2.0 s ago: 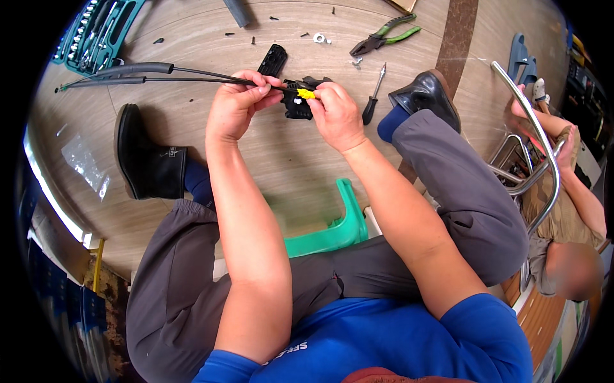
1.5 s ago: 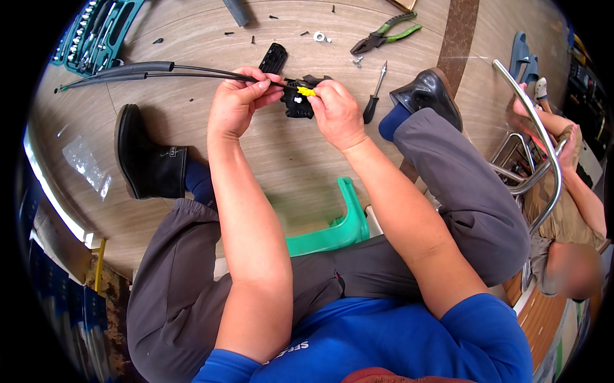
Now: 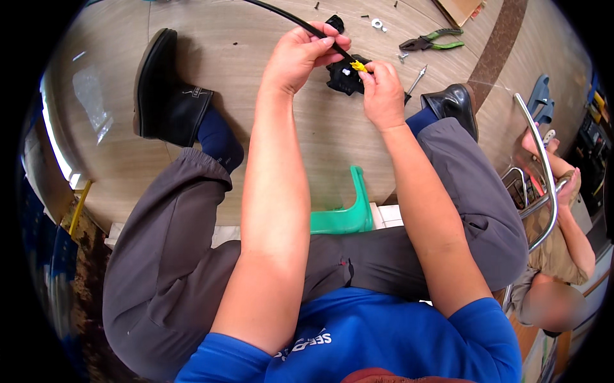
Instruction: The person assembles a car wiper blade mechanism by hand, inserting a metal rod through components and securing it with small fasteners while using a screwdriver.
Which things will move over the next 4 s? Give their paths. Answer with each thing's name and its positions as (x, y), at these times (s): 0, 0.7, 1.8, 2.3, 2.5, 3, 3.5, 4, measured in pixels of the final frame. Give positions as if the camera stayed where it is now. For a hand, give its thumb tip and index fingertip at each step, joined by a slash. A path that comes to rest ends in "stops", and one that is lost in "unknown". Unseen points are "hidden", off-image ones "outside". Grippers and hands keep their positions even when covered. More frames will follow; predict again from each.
pair of black cables with yellow ends: (257, 3) outside outside (290, 12) (292, 16) (282, 18) (298, 19) (263, 11)
left hand: (331, 36)/(336, 32) (330, 35)/(328, 31) (329, 33)/(321, 36) (335, 30)/(327, 34) (334, 31)/(327, 34) (329, 33)/(321, 35) (330, 31)/(327, 31) (322, 33)/(319, 36)

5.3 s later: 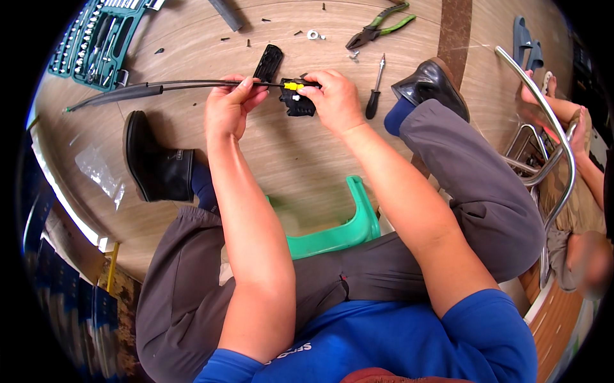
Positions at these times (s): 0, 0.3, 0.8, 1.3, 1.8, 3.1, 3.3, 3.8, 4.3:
pair of black cables with yellow ends: (187, 84) (183, 75) (182, 79) (183, 77) (183, 71) (182, 93) stops
black latch mechanism: (300, 98) (300, 98) (300, 98) (301, 98) (301, 100) (301, 101) (305, 97) (310, 89) (309, 89)
left hand: (248, 80)/(246, 79) (249, 76)/(247, 76) (256, 66)/(261, 75) (265, 72)/(267, 76) (277, 83)/(269, 80) (269, 85)/(264, 83) (269, 81)/(262, 78) stops
right hand: (304, 87)/(309, 79) (302, 91)/(307, 84) (303, 91)/(308, 83) (302, 95)/(308, 87) (301, 97)/(308, 87) (309, 92)/(305, 84) (318, 86)/(310, 74) (330, 76)/(326, 68) (318, 86)/(325, 68)

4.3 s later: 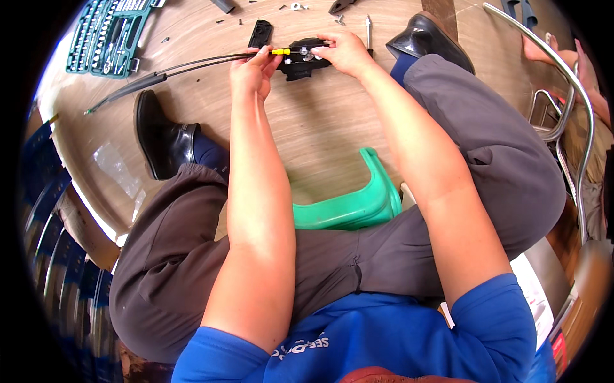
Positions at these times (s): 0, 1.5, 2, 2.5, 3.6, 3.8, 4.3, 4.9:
black latch mechanism: (305, 57) (301, 60) (295, 66) stops
left hand: (265, 49)/(259, 48) (270, 53)/(264, 51) (273, 50)/(271, 50) (253, 50)/(254, 44) (243, 38)/(259, 42) (247, 35)/(262, 41) (267, 43)/(276, 46) (267, 54)/(273, 56)
right hand: (312, 52)/(317, 38) (296, 55)/(315, 42) (296, 53)/(297, 48) (299, 48)/(299, 43) (300, 48)/(301, 40) (298, 49)/(298, 41) (301, 50)/(299, 41) (302, 58)/(302, 55)

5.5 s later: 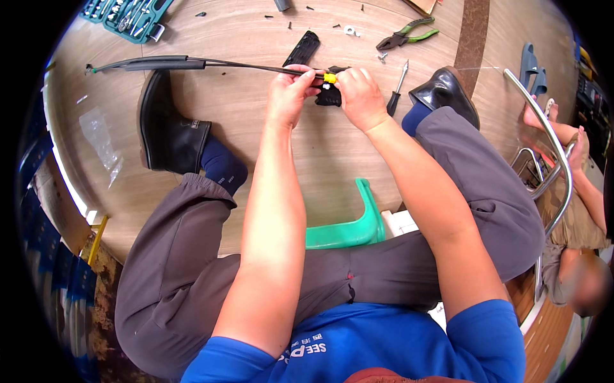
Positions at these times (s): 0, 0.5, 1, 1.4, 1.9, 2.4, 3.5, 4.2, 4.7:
pair of black cables with yellow ends: (215, 63) (211, 59) (215, 56) (213, 59) (208, 56) (213, 56) (211, 31) (215, 49) (215, 45)
left hand: (313, 70)/(312, 71) (324, 68)/(315, 69) (321, 68)/(311, 68) (316, 68)/(306, 69) (315, 63)/(308, 63) (320, 65)/(316, 61) (316, 56)/(316, 52) (298, 54)/(301, 55) (300, 53)/(301, 54)
right hand: (339, 84)/(340, 80) (337, 84)/(340, 77) (335, 84)/(338, 78) (335, 84)/(335, 80) (333, 77)/(333, 73) (334, 79)/(337, 68) stops

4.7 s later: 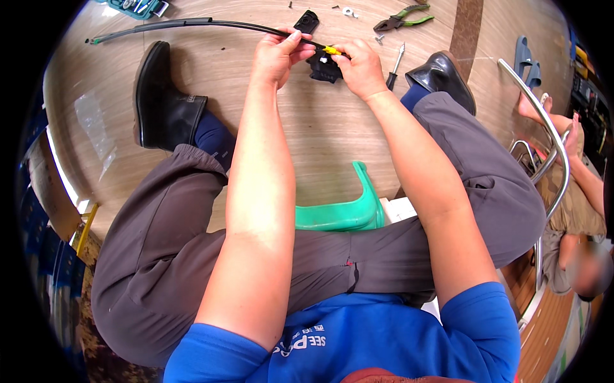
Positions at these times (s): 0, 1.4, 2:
pair of black cables with yellow ends: (217, 23) (215, 8) (209, 25)

